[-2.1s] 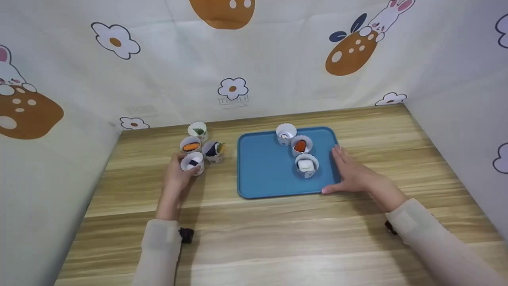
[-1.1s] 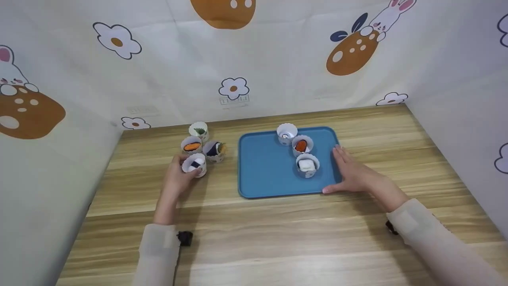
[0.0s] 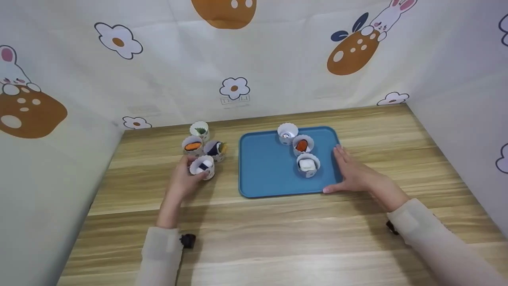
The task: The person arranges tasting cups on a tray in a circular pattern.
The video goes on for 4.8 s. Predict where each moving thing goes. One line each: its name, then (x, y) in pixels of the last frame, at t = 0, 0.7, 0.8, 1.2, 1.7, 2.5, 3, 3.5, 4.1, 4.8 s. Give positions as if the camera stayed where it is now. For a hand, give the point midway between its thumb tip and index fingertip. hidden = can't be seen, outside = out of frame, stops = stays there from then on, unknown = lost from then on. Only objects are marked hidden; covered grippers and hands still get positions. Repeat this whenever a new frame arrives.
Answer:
paper cup with black-banded white sushi: (202, 168) (210, 167) (212, 167) (219, 166) (225, 166) (235, 168) (240, 168) (245, 168) (252, 169) (262, 171)
left hand: (198, 169) (206, 167) (207, 167) (214, 165) (221, 165) (232, 168) (237, 169) (243, 169) (250, 170) (260, 171)

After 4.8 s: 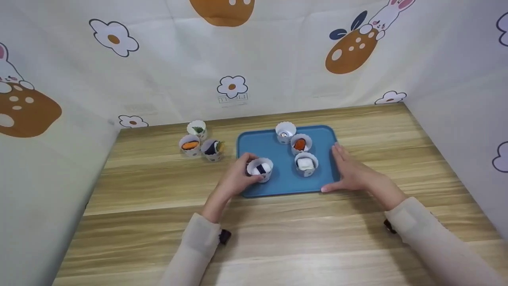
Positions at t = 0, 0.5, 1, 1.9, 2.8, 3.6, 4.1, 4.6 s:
paper cup with black-banded white sushi: (260, 170) (267, 171) (273, 172) (283, 175) (288, 176) stops
left hand: (258, 170) (264, 171) (271, 172) (281, 176) (286, 178) (286, 178) (284, 176) (281, 176)

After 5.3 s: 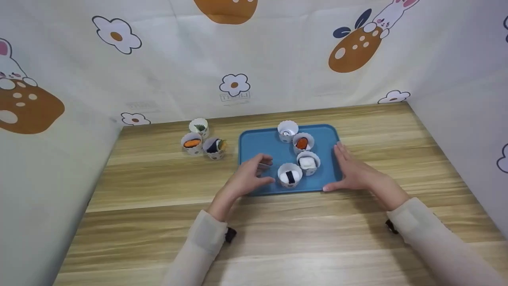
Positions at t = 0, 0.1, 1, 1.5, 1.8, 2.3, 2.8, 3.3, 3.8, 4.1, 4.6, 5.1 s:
left hand: (270, 171) (268, 171) (250, 168) (244, 166) (240, 166) (234, 163) (228, 161) (221, 154) (215, 150) (215, 149) stops

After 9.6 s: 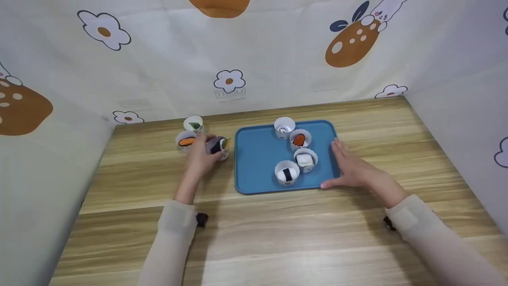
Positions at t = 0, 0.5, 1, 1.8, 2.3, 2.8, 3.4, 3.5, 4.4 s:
paper cup with seaweed cone hand roll: (218, 148) (222, 149) (227, 150) (235, 152) (241, 153) (247, 154) (254, 157) (255, 158) (262, 163)
left hand: (216, 146) (221, 147) (225, 148) (233, 150) (238, 151) (245, 152) (253, 156) (254, 156) (262, 162)

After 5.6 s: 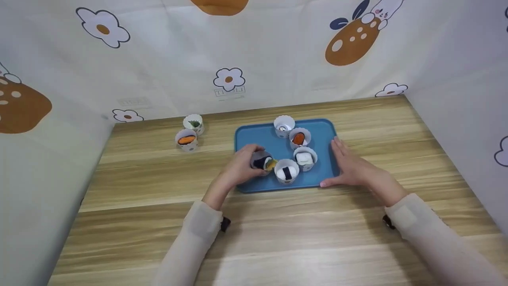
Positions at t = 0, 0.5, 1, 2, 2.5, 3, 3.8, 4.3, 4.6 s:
left hand: (262, 163) (260, 162) (255, 161) (232, 153) (220, 148) (202, 136) (182, 130) (179, 134) (181, 138)

